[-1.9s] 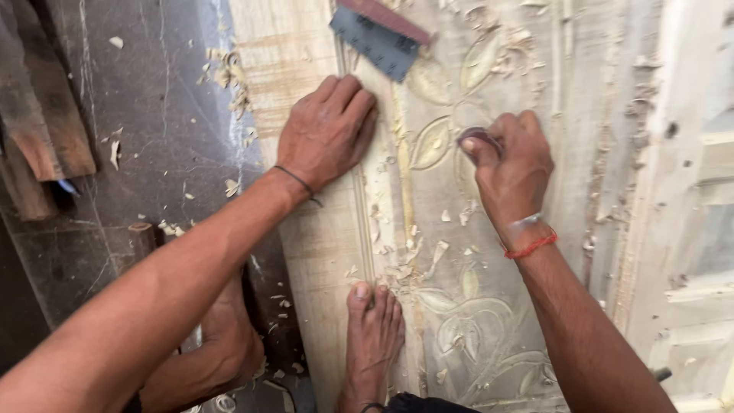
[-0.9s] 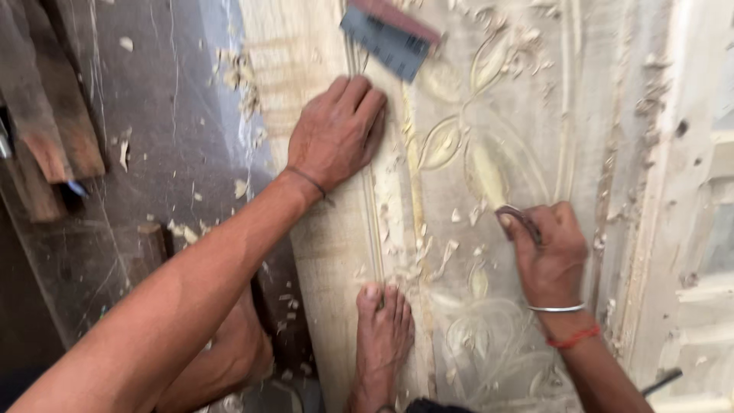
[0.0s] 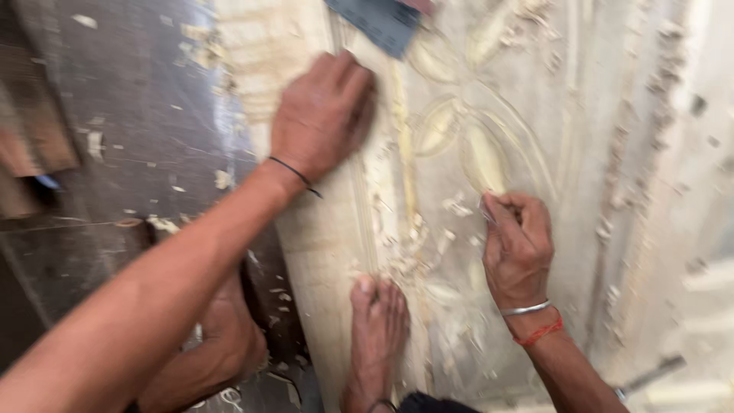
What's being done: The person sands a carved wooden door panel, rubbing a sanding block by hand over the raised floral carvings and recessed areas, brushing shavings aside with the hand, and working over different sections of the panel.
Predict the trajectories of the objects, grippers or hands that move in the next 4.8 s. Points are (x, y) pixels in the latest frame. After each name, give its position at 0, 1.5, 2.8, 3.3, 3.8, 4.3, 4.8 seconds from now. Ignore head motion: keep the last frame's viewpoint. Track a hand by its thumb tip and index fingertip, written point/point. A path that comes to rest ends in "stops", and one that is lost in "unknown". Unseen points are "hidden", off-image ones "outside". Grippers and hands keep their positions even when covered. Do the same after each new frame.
small folded sandpaper piece: (490, 209) (464, 162) (459, 139) (485, 204) (471, 179) (485, 210) (472, 194)
right hand: (483, 195)/(478, 174) (475, 183)/(470, 166) (469, 169)/(467, 149) (475, 199)/(474, 180) (482, 206)/(478, 188) (483, 210)/(479, 189) (478, 211)/(476, 193)

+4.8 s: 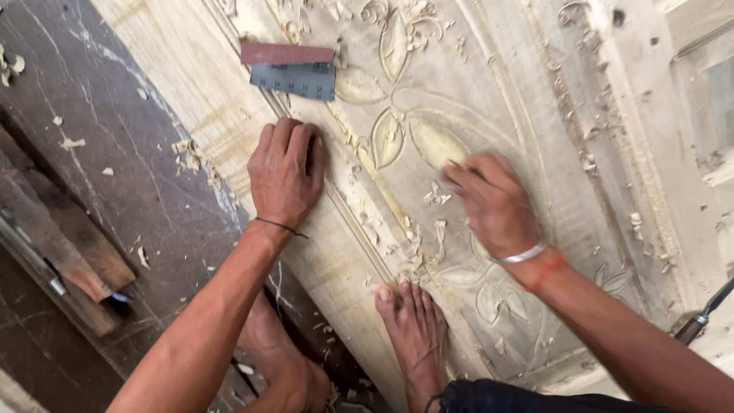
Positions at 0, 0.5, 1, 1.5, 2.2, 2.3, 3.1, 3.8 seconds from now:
small folded sandpaper piece: (452, 176) (459, 178) (458, 173) (465, 173) (450, 160) (473, 180) (451, 158) (456, 167)
right hand: (465, 189)/(455, 174) (469, 185)/(458, 170) (466, 186)/(453, 170) (477, 187)/(464, 173) (478, 185)/(456, 169) (481, 186)/(456, 170) (465, 176)/(447, 159) (456, 169)/(446, 158)

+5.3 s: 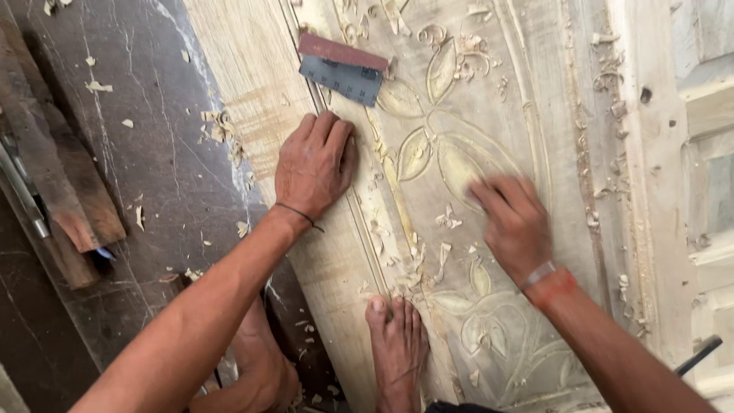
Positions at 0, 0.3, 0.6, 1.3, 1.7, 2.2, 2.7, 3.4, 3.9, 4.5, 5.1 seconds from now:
small folded sandpaper piece: (477, 189) (485, 198) (477, 192) (478, 203) (495, 224) (476, 199) (488, 217) (456, 181) (459, 191) (478, 188) (394, 167)
left hand: (349, 141)/(345, 134) (350, 140)/(346, 133) (351, 141)/(346, 134) (349, 141)/(345, 134) (348, 138)/(344, 133) (349, 136)/(343, 130) (351, 137)/(347, 132) (350, 136)/(345, 130) (351, 134)/(346, 127) (425, 185)/(420, 173) (400, 175)/(386, 170)
right hand: (482, 190)/(468, 177) (486, 194)/(475, 177) (476, 198)/(471, 184) (487, 220)/(480, 204) (491, 223)/(483, 200) (485, 219)/(475, 203) (492, 219)/(478, 201) (460, 188)/(450, 171) (458, 189)/(452, 168) (477, 200)/(470, 181) (518, 168)/(522, 153)

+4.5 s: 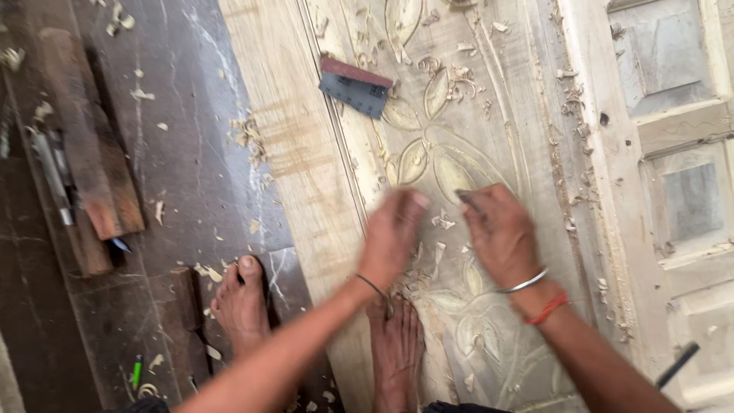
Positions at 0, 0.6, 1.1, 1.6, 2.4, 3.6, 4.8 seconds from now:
small folded sandpaper piece: (468, 201) (393, 183) (394, 180) (397, 173) (396, 167) (395, 169) (383, 183)
left hand: (422, 196)/(417, 188) (399, 190)/(386, 186) (403, 179)/(393, 177) (404, 177)/(393, 177) (399, 173)/(388, 172) (397, 180)/(386, 177) (395, 175)/(385, 171)
right hand: (467, 211)/(460, 195) (502, 186)/(505, 174) (525, 185)/(522, 176) stops

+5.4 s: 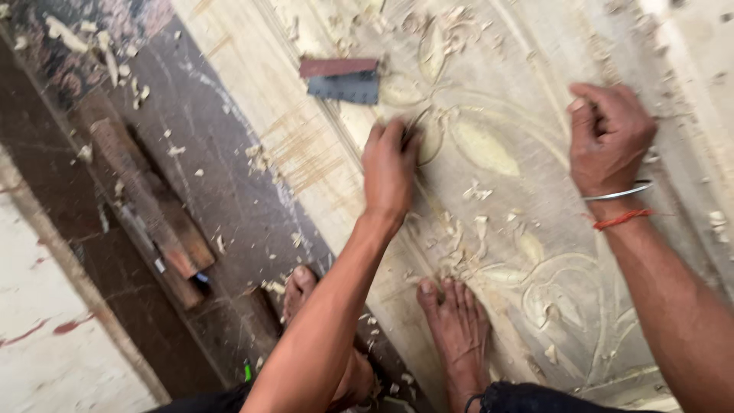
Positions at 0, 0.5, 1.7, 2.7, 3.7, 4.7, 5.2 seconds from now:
small folded sandpaper piece: (412, 131) (413, 129) (421, 124) (424, 124) (429, 132) (424, 121) (421, 155)
left hand: (419, 134)/(407, 135) (423, 128)/(412, 123) (426, 132)/(416, 134) (431, 132)/(423, 128) (433, 135)/(425, 132) (428, 127)/(421, 124) (432, 141)/(424, 148)

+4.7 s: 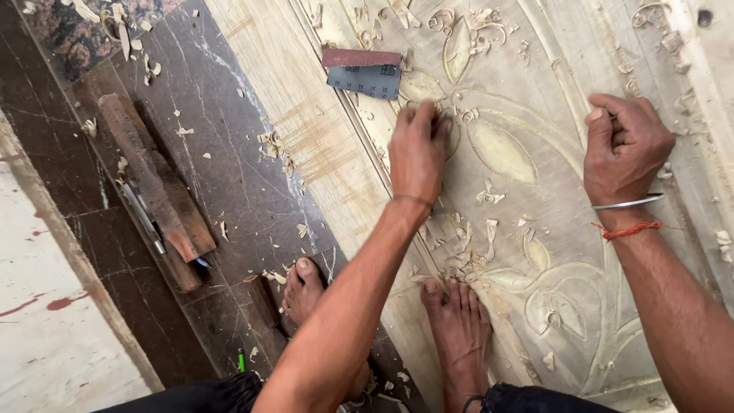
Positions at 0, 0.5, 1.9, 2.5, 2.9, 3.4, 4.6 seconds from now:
small folded sandpaper piece: (439, 122) (433, 156) (431, 139) (371, 53) (362, 91) (487, 188) (534, 172)
large red and grey sandpaper sheet: (362, 73) (362, 73) (362, 73) (351, 53) (371, 58) stops
left hand: (443, 128)/(436, 124) (445, 142)/(437, 148) (441, 140)/(435, 133) (391, 56)/(384, 44) (372, 93)/(372, 87) (488, 199)/(480, 182) (414, 151)/(408, 145)
right hand: (598, 112)/(593, 104) (597, 111)/(592, 99) (597, 117)/(589, 105) (598, 112)/(591, 103) (599, 113)/(590, 105) (522, 165)/(514, 164) (521, 176)/(530, 170)

